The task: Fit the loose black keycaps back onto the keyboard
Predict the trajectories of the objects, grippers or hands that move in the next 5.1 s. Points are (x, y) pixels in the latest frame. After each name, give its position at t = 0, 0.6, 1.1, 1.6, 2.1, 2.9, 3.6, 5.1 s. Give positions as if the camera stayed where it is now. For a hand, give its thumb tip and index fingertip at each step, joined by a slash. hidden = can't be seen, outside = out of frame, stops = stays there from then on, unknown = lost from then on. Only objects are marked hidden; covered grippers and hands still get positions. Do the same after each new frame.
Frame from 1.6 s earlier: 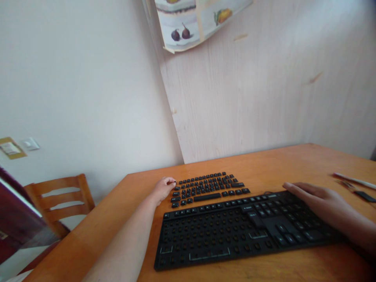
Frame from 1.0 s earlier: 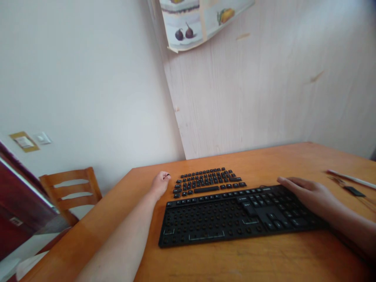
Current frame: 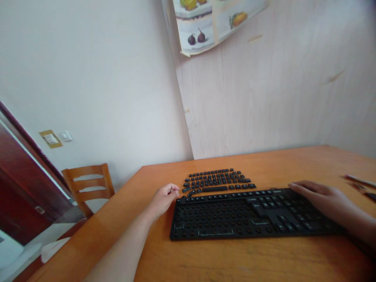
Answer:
small black keycap: hidden (185, 195) (182, 195) (181, 195) (179, 197) stops
left hand: (178, 192)/(180, 191) (185, 197)/(184, 195) (184, 197)/(183, 199) (181, 194)/(183, 198) (179, 194)/(175, 203) (178, 193)/(178, 199) (176, 193)/(173, 201) (175, 197)/(177, 193)
right hand: (292, 186)/(290, 188) (292, 187)/(293, 194) stops

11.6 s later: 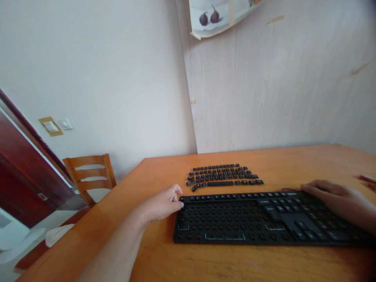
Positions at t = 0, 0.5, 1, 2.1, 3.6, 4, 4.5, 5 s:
small black keycap: (194, 169) (194, 169) (194, 169) (194, 169) (194, 169) (195, 168) (192, 165) (189, 178)
left hand: (183, 204)/(182, 198) (180, 184)/(176, 187) (188, 185)/(186, 185) (187, 189)/(187, 189) (192, 169)/(193, 169) (192, 170)/(193, 170) (190, 166)/(190, 169) (186, 179)/(187, 178)

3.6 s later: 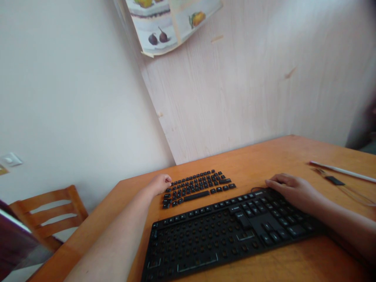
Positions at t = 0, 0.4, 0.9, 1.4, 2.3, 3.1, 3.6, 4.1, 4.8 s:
small black keycap: (172, 183) (173, 183) (168, 181) (157, 201) (157, 232) (158, 234) (159, 235) (159, 236) (162, 233)
left hand: (170, 185)/(172, 184) (171, 186)/(172, 186) (168, 183)/(168, 185) (156, 203)/(158, 201) (158, 235)/(159, 233) (159, 234)/(159, 239) (159, 234)/(157, 245) (160, 234)/(160, 244) (157, 229)/(156, 215)

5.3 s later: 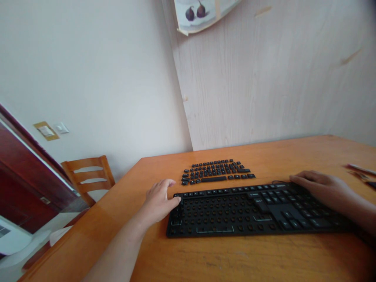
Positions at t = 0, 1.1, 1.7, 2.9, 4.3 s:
left hand: (177, 198)/(175, 185) (172, 197)/(171, 185) (177, 199)/(175, 185) (187, 164)/(188, 164) (191, 164)/(191, 165)

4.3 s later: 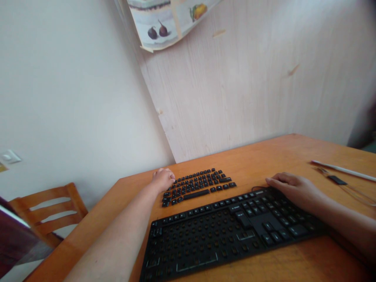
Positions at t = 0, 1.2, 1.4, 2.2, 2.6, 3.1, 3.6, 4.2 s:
small black keycap: (176, 180) (176, 180) (176, 180) (173, 178) (166, 187) (163, 225) (165, 229) (165, 230)
left hand: (173, 180)/(174, 181) (175, 180)/(175, 180) (175, 182)/(175, 180) (173, 180)/(173, 179) (164, 189)/(165, 187) (161, 229)/(162, 224) (163, 233)/(164, 229) (162, 234)/(164, 231)

